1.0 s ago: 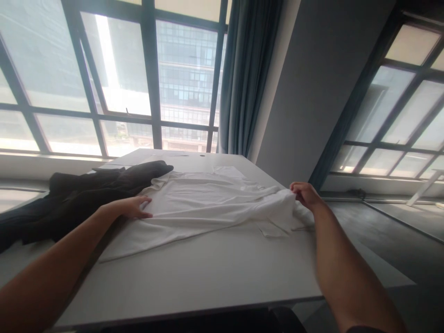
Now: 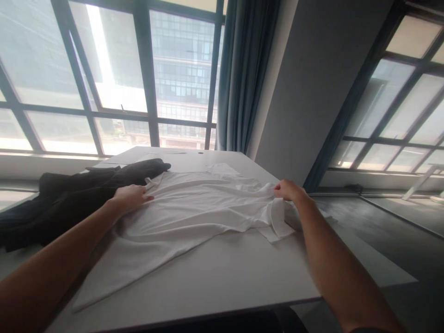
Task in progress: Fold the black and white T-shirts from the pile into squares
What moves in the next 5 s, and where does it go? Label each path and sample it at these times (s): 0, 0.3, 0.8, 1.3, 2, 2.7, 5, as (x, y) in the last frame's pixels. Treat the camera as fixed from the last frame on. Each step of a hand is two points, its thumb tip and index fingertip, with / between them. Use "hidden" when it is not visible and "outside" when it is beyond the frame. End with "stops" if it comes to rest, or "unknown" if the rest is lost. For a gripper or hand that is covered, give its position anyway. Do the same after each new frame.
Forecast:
white T-shirt: (203, 209) (200, 208) (188, 205) (193, 211) (197, 205) (207, 198) (210, 195)
left hand: (154, 197)/(143, 196) (159, 184)/(153, 180) (147, 153)/(137, 150) (172, 186)/(165, 182) unknown
right hand: (273, 190)/(273, 190) (253, 189)/(251, 187) (231, 184)/(231, 178) (222, 186)/(228, 177) (223, 175)/(233, 172) (241, 195)/(239, 190) (272, 198)/(272, 193)

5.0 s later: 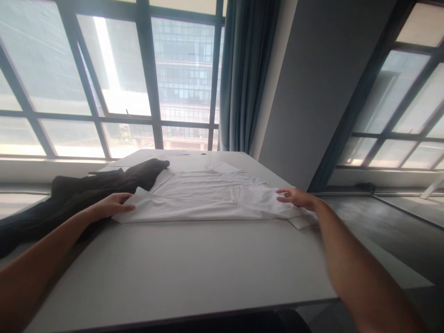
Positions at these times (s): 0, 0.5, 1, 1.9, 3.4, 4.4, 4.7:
white T-shirt: (212, 196) (209, 198) (211, 205) (202, 203) stops
left hand: (138, 205)/(137, 201) (130, 218)/(139, 205) (140, 209)/(135, 209) (136, 201)/(131, 199) unknown
right hand: (275, 198)/(275, 193) (282, 199)/(280, 194) (280, 195)/(286, 191) (265, 175)/(264, 171) (256, 195)/(257, 195) stops

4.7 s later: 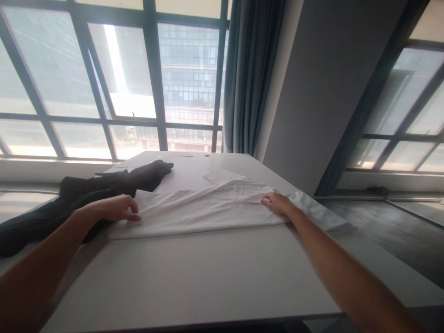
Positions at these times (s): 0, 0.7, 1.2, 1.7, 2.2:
white T-shirt: (205, 207) (195, 212) (197, 206) (201, 209) (206, 208)
left hand: (143, 218)/(135, 217) (155, 213)/(155, 209) (152, 207)/(148, 211) (149, 217)/(146, 217) (150, 206)/(150, 199)
right hand: (262, 200)/(263, 199) (206, 180)/(210, 176) (244, 168)/(252, 159) (253, 195)/(259, 185) (278, 190)/(279, 193)

